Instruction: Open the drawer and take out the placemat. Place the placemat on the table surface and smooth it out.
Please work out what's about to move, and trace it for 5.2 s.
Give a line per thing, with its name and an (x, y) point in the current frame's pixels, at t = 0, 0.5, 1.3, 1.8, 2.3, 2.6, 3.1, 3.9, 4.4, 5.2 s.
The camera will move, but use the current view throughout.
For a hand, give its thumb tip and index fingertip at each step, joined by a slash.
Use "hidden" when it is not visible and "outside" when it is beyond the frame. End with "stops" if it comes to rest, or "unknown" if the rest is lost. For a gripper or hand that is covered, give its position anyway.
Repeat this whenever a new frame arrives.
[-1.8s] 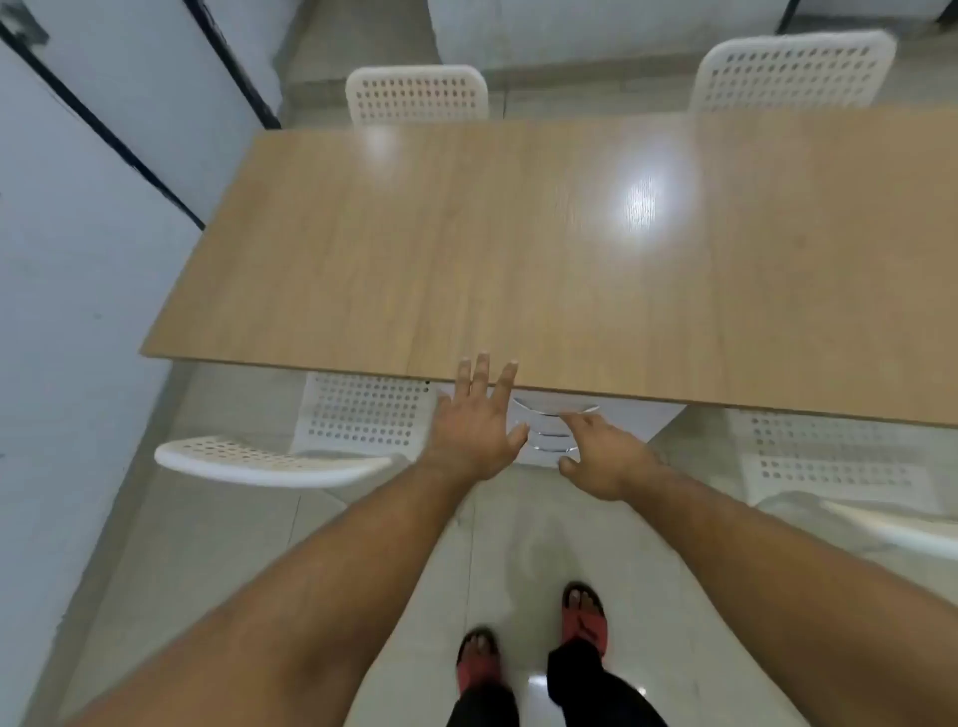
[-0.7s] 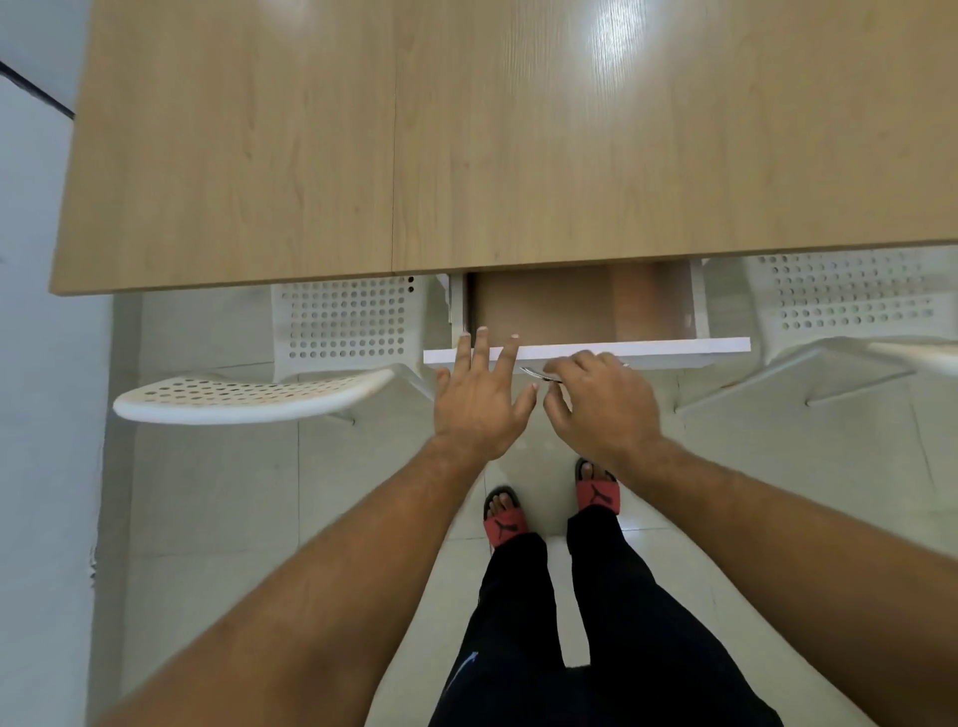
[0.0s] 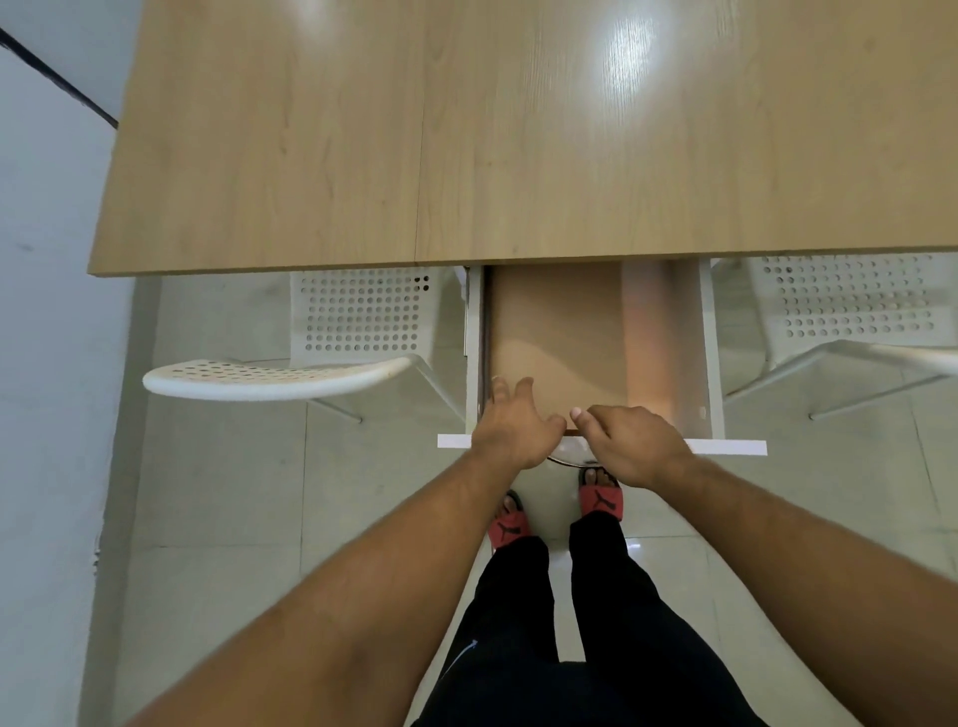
white drawer with metal handle: (596, 367) (586, 395) stops
tan placemat: (557, 337) (579, 340) (602, 340) (545, 417) (723, 280) (798, 135) outside outside outside outside
left hand: (555, 416)/(524, 378) (549, 371)/(495, 367) (517, 366)/(515, 365) (478, 385)/(482, 376) (582, 375)/(566, 225) (584, 234)/(597, 185) (531, 65)/(551, 68) (592, 167)/(565, 126) (602, 248)/(604, 223) (589, 231)/(589, 236)
right hand: (579, 410)/(594, 445) (592, 380)/(613, 368) (622, 344)/(652, 349) (600, 374)/(598, 371) (734, 256)/(722, 247) (767, 189)/(751, 177) (726, 134)/(697, 135) (665, 184)/(663, 177) (674, 215)/(677, 220) (646, 231)/(646, 234)

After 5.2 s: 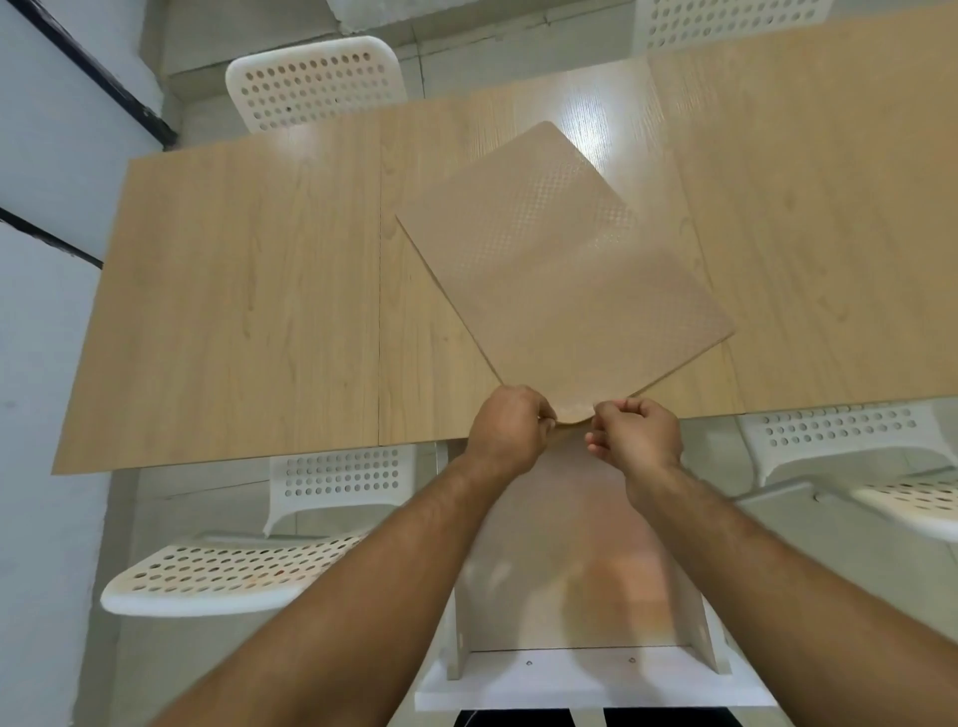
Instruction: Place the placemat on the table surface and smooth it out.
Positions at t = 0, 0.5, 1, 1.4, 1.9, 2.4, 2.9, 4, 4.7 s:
tan placemat: (560, 277) (564, 269) (580, 282) (553, 282) (632, 279) (840, 375) outside outside outside
left hand: (547, 413)/(549, 414) (564, 384)/(557, 384) (524, 328)/(469, 330) (423, 283)/(415, 286) (399, 230)/(380, 205) (559, 294)/(542, 265) (802, 334)/(775, 338) (861, 249)/(794, 246) (847, 278)/(780, 261)
right hand: (604, 408)/(605, 409) (608, 386)/(601, 408) (637, 347)/(625, 349) (665, 332)/(650, 317) (798, 306)/(780, 294) outside outside outside outside

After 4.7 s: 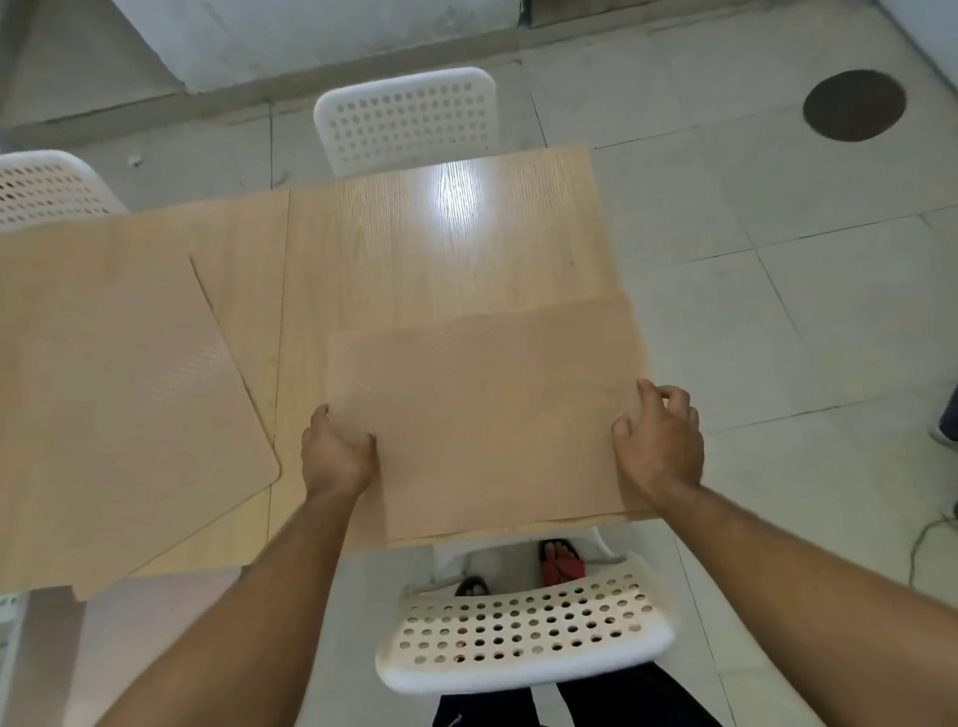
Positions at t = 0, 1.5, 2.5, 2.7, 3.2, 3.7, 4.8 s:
left hand: (370, 428)/(325, 408) (539, 390)/(511, 349) (564, 396)/(542, 355) (581, 432)/(557, 381) (565, 464)/(540, 408) (441, 478)/(410, 429) (400, 464)/(374, 419)
right hand: (625, 417)/(643, 383) (592, 380)/(613, 337) (594, 452)/(615, 406) (593, 451)/(614, 405) (594, 450)/(616, 403) (513, 461)/(524, 411) (418, 448)/(429, 401)

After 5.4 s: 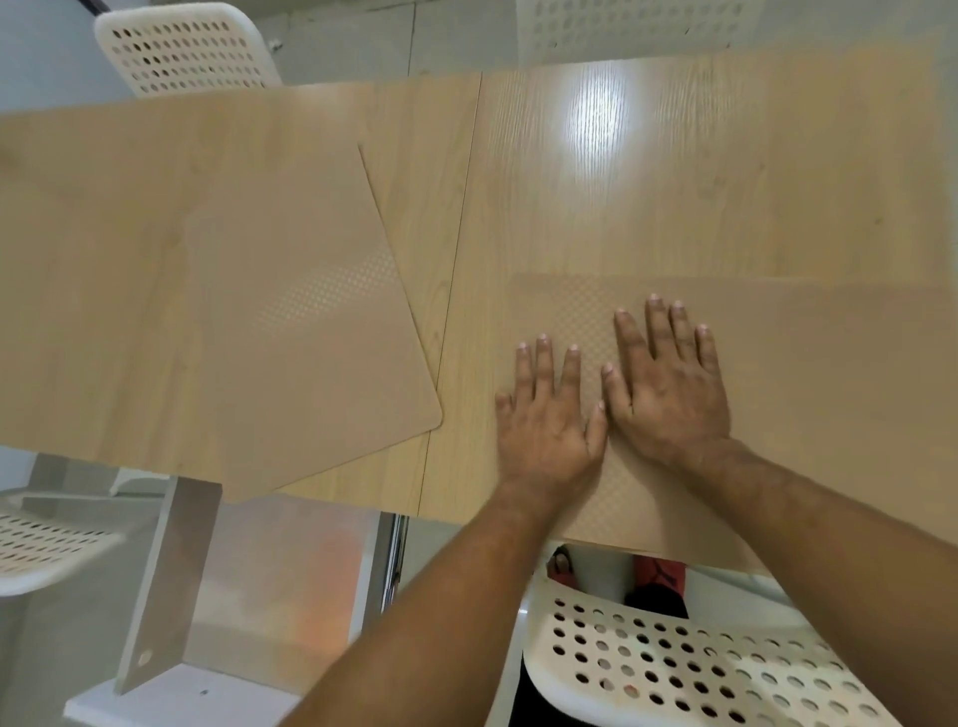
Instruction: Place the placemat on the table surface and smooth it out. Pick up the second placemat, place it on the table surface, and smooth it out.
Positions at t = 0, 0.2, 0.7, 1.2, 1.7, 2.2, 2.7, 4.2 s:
left hand: (597, 401)/(567, 345) (608, 463)/(581, 397) (646, 346)/(633, 299) (685, 359)/(645, 292) (684, 356)/(642, 289) (544, 445)/(497, 393) (283, 519)/(250, 455) (219, 491)/(228, 477)
right hand: (612, 364)/(630, 309) (613, 364)/(630, 311) (657, 344)/(662, 294) (843, 330)/(909, 288) (825, 334)/(903, 287) (565, 437)/(576, 363) (313, 510)/(322, 465) (254, 513)/(262, 504)

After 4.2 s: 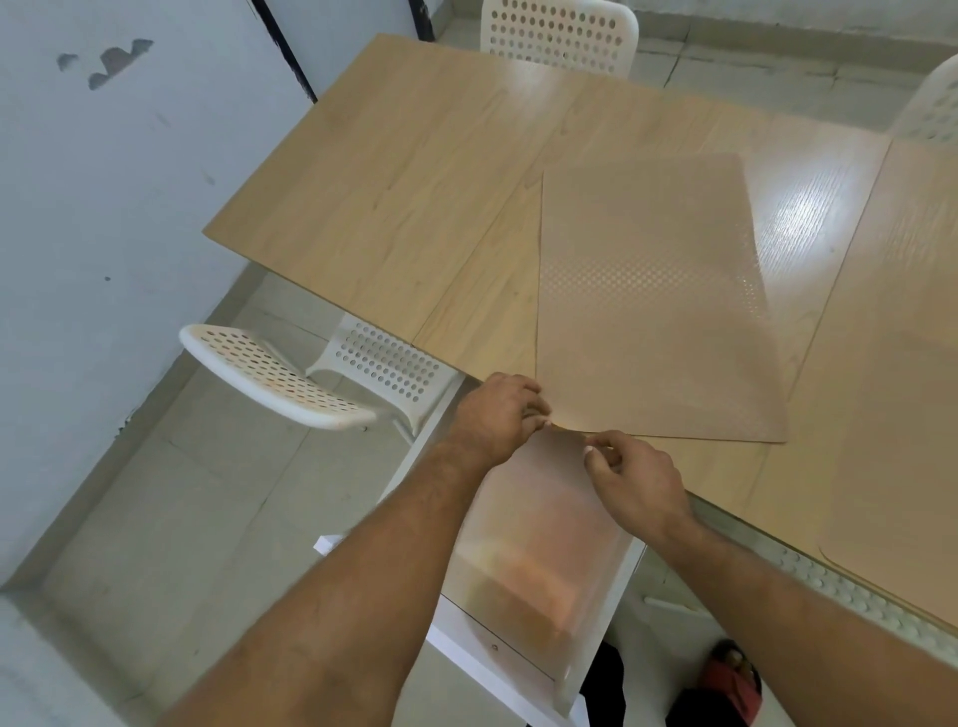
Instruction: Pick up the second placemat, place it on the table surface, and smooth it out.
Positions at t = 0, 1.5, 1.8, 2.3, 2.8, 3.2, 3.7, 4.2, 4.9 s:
tan placemat: (656, 300) (577, 333) (495, 431) (344, 494) (156, 498) (144, 395) (233, 269) (312, 256) (341, 230)
left hand: (549, 414)/(547, 405) (385, 366)/(361, 350) (283, 542)/(245, 522) (34, 713)/outside outside outside (11, 237)/outside (174, 176)/(167, 139) (221, 147)/(227, 125)
right hand: (592, 448)/(585, 443) (728, 426)/(701, 392) (674, 508)/(650, 477) (439, 628)/(446, 565) (166, 527)/(172, 507) (162, 376)/(181, 364) (231, 239)/(272, 221) (303, 243)/(358, 236) (379, 216)/(417, 204)

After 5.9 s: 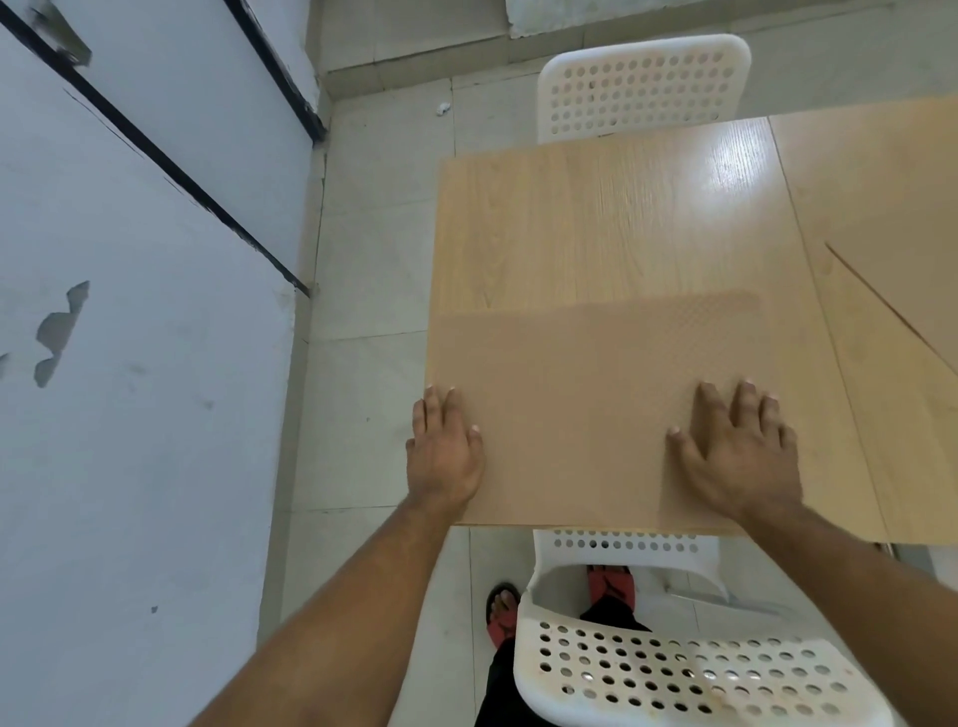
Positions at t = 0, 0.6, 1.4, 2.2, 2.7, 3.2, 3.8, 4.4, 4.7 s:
left hand: (469, 422)/(447, 388) (468, 426)/(447, 389) (672, 370)/(657, 326) (676, 379)/(655, 334) (608, 458)/(586, 397) (560, 443)/(540, 388) (492, 410)/(476, 365) (514, 375)/(492, 334) (513, 458)/(495, 411)
right hand: (681, 424)/(713, 383) (678, 426)/(712, 383) (697, 343)/(724, 303) (707, 457)/(734, 408) (716, 455)/(735, 407) (551, 413)/(556, 371) (550, 417)/(560, 375) (533, 371)/(550, 330) (534, 374)/(549, 333)

